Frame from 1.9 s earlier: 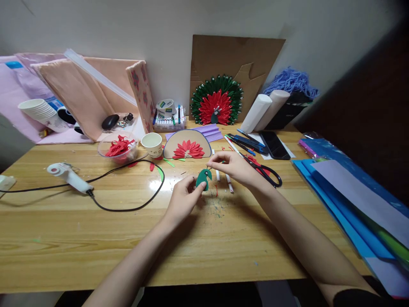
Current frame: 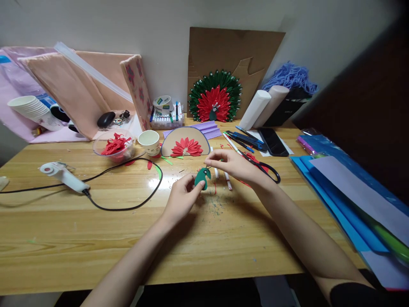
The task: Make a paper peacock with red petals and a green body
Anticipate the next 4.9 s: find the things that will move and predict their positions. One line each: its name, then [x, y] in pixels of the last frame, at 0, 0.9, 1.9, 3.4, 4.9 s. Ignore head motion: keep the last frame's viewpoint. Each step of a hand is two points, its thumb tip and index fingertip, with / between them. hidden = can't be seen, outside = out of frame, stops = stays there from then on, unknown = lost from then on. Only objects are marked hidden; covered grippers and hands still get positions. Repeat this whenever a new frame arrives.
thin dark crest strip: [206, 166] [205, 165] [201, 159] [196, 162] [194, 170]
left hand: [205, 182]/[202, 188] [206, 181]/[202, 187] [195, 171]/[196, 177] [186, 169]/[184, 170] [189, 174]/[185, 167]
right hand: [206, 162]/[206, 166] [204, 162]/[205, 166] [203, 172]/[205, 174] [200, 171]/[203, 169] [199, 177]/[199, 176]

